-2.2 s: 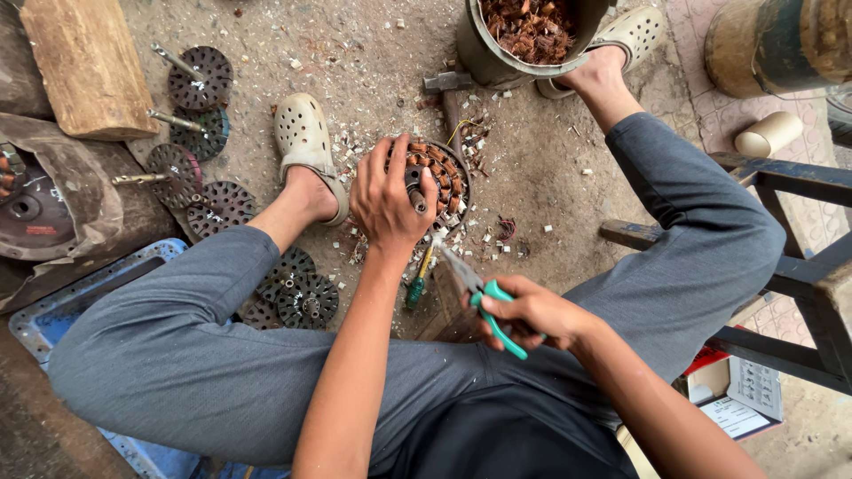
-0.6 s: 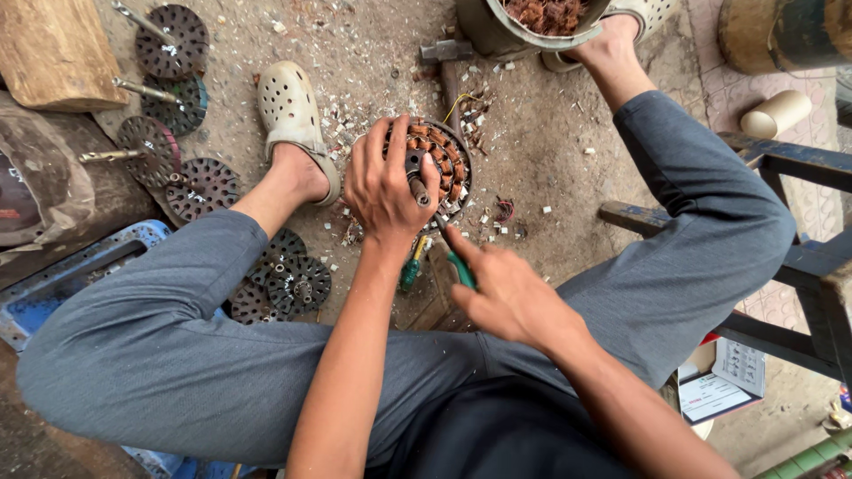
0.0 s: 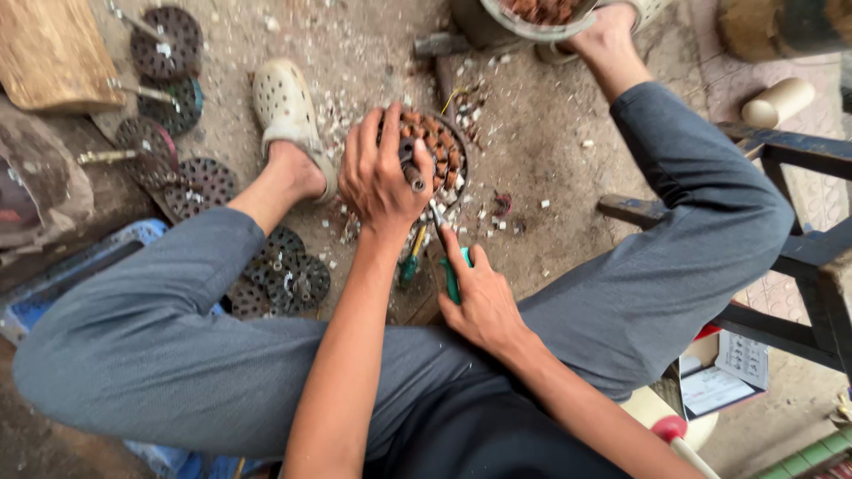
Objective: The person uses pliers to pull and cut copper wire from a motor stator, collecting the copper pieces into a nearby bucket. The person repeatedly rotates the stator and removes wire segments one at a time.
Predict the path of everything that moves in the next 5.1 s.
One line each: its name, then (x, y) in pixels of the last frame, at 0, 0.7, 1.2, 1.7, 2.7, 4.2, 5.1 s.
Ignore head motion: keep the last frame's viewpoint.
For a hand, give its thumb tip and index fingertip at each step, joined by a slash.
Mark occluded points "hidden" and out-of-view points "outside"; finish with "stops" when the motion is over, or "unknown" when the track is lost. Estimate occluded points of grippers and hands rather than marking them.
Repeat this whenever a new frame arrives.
green-handled needle-nose pliers: (447, 253) (498, 245) (489, 252) (489, 250) (478, 255) (501, 228) (554, 149)
motor stator with copper windings: (415, 157) (416, 161) (428, 167) (424, 171) (421, 169) (424, 166) (457, 150)
left hand: (416, 143)/(394, 105) (431, 136)/(395, 101) (459, 145)/(442, 116) (460, 152)/(439, 118) (457, 149)/(440, 119) (449, 139)/(435, 111) (449, 113)/(431, 100)
right hand: (446, 300)/(449, 228) (518, 285)/(492, 236) (519, 301)/(493, 236) (511, 286)/(492, 231) (511, 284)/(480, 283) (513, 272)/(507, 260) (584, 148)/(583, 129)

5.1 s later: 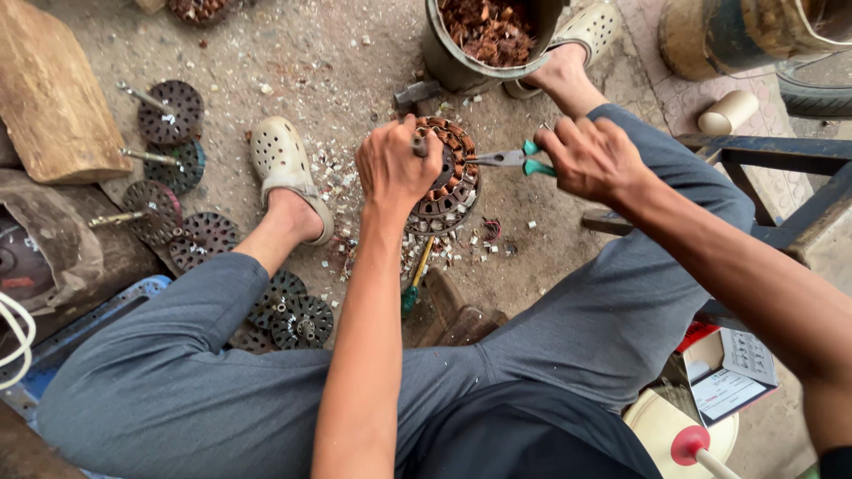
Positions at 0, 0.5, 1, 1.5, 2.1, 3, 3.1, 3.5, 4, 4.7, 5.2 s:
green-handled needle-nose pliers: (522, 158) (516, 198) (516, 193) (519, 192) (520, 190) (519, 195) (518, 196) (523, 182) (520, 196) (523, 191) (521, 202)
left hand: (424, 136)/(407, 128) (428, 142)/(412, 122) (433, 145)/(411, 117) (431, 149)/(415, 120) (432, 141)/(411, 115) (435, 153)/(416, 120) stops
right hand: (548, 155)/(545, 138) (535, 232)/(513, 205) (539, 214)/(532, 225) (552, 212)/(537, 185) (548, 216)/(526, 190) (544, 223)/(528, 206) (548, 214)/(536, 199) (552, 184)/(541, 162) (542, 216)/(520, 190) (540, 222)/(540, 215) (543, 227)/(531, 204)

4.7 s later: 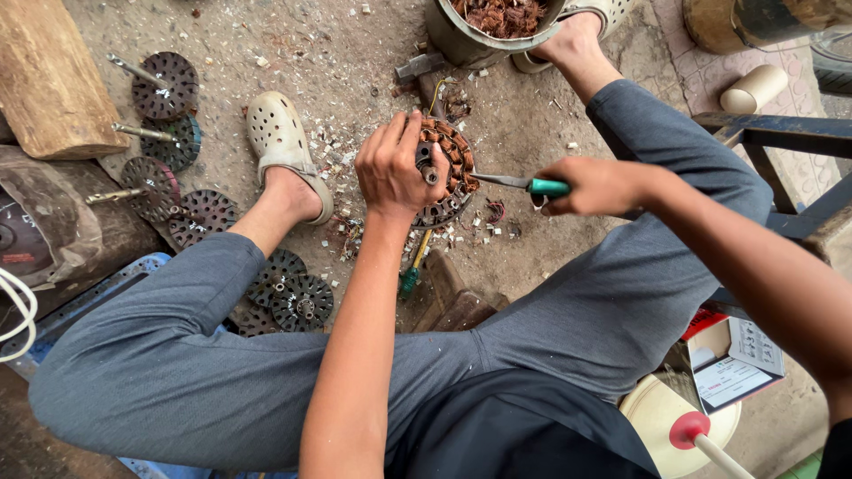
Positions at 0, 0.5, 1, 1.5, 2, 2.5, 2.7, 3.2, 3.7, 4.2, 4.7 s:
green-handled needle-nose pliers: (528, 184) (527, 194) (572, 152) (533, 94) (518, 171) (506, 231) (511, 227) (507, 230) (506, 213) (504, 209) (514, 254)
copper coil segment: hidden (469, 174) (551, 89) hidden hidden hidden hidden hidden hidden hidden hidden
right hand: (546, 216)/(546, 208) (549, 220)/(537, 196) (574, 192)/(550, 165) (535, 113)/(547, 88) (531, 201)/(512, 176) (514, 242)/(499, 247) (516, 235)/(500, 246) (507, 243)/(507, 250) (523, 227)/(532, 223) (521, 227)/(539, 221) (525, 277)/(530, 263)

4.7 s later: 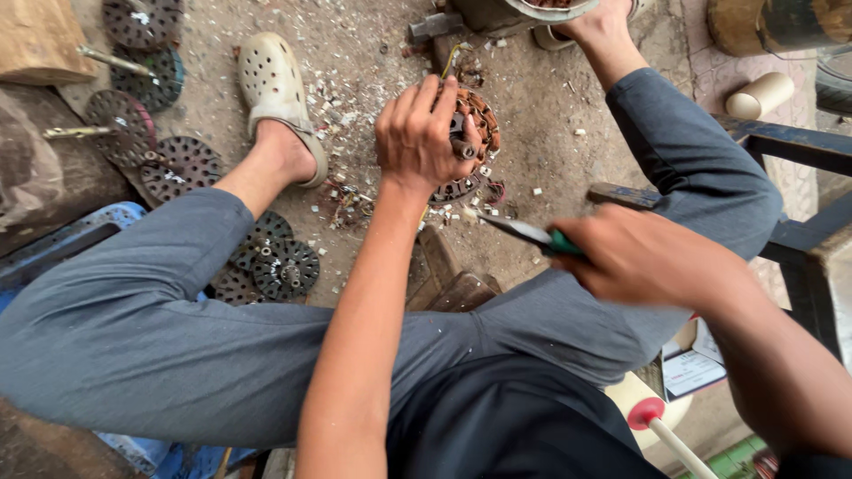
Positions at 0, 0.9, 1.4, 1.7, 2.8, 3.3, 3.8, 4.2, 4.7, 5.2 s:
green-handled needle-nose pliers: (546, 239) (546, 202) (558, 234) (567, 188) (560, 243) (518, 219) (508, 198) (499, 233) (508, 224) (518, 230)
motor stator with copper windings: (455, 137) (462, 138) (463, 138) (462, 138) (455, 148) (451, 153) (456, 148) stops
left hand: (471, 113)/(446, 80) (472, 114)/(454, 78) (472, 113)/(453, 77) (472, 116)/(454, 78) (477, 128)/(461, 98) (481, 131)/(477, 97) (493, 127)/(478, 96) (493, 123)/(481, 101) (486, 115)/(478, 96) (488, 122)/(477, 100)
right hand: (556, 266)/(561, 251) (547, 223)/(566, 219) (572, 256)/(583, 251) (572, 211)/(580, 202) (561, 265)/(563, 247) (517, 238)/(521, 226) (503, 208)/(508, 196) (489, 240)/(481, 246) (496, 228)/(498, 250) (550, 263)/(500, 248)

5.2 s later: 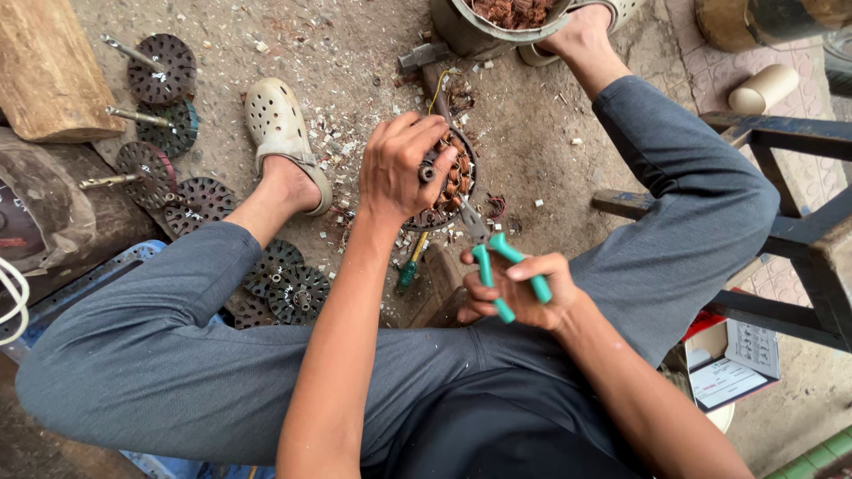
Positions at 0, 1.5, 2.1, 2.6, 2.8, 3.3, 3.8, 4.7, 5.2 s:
green-handled needle-nose pliers: (487, 246) (489, 253) (514, 242) (569, 142) (562, 47) (515, 205) (493, 241) (514, 257) (507, 224)
copper coil segment: hidden (466, 194) (477, 193) (562, 27) outside hidden hidden hidden hidden
right hand: (518, 276)/(473, 264) (499, 291)/(487, 265) (523, 290)/(476, 249) (555, 189)/(546, 153) (546, 70)/(553, 37) (538, 247)/(500, 207) (509, 269)/(482, 251) (527, 292)/(506, 278) (524, 249)/(498, 226)

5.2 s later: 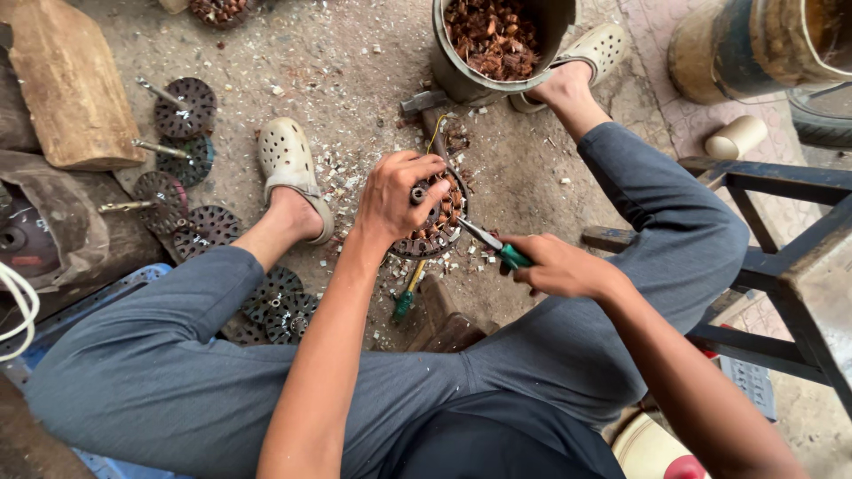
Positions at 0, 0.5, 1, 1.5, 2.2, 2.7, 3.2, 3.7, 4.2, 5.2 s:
green-handled needle-nose pliers: (501, 247) (495, 236) (491, 256) (499, 236) (511, 241) (509, 216) (565, 100) (544, 80) (514, 208) (497, 249)
copper coil segment: hidden hidden hidden hidden (459, 215) (460, 210) (520, 43) (530, 23) hidden hidden
left hand: (447, 182)/(441, 165) (443, 181)/(440, 169) (441, 185)/(443, 172) (453, 185)/(453, 167) (449, 192)/(450, 165) (442, 188)/(447, 160) (425, 168)/(431, 155) (435, 186)/(439, 155) (442, 177)/(435, 175) (444, 181)/(430, 184)
right hand: (517, 271)/(493, 250) (500, 251)/(507, 241) (490, 265)/(480, 282) (500, 249)/(509, 241) (524, 278)/(505, 264) (530, 228)/(523, 201) (559, 134)/(561, 104) (540, 121)/(544, 89) (524, 241)/(503, 220) (510, 270)/(482, 268)

